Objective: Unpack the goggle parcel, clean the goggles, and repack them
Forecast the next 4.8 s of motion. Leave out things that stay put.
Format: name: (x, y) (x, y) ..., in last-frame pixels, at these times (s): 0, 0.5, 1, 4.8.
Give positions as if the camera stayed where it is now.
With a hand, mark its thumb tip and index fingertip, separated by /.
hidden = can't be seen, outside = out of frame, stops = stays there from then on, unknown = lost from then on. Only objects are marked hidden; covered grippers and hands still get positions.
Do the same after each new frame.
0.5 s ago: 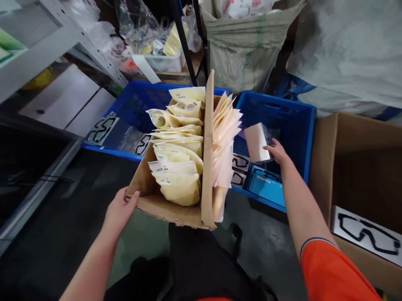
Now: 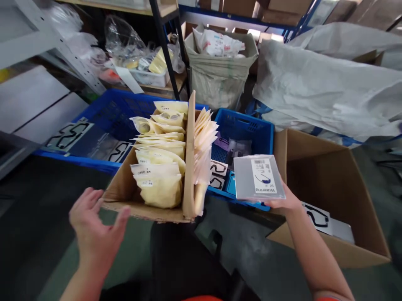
small grey wrapped goggle box: (258, 177) (246, 211) (216, 294) hidden

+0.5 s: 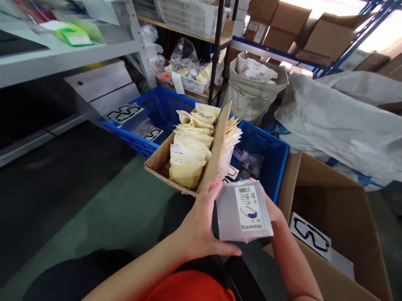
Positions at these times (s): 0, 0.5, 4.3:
small grey wrapped goggle box: (258, 195) (235, 228) hidden
left hand: (237, 254)/(219, 181) (234, 262)/(211, 200) unknown

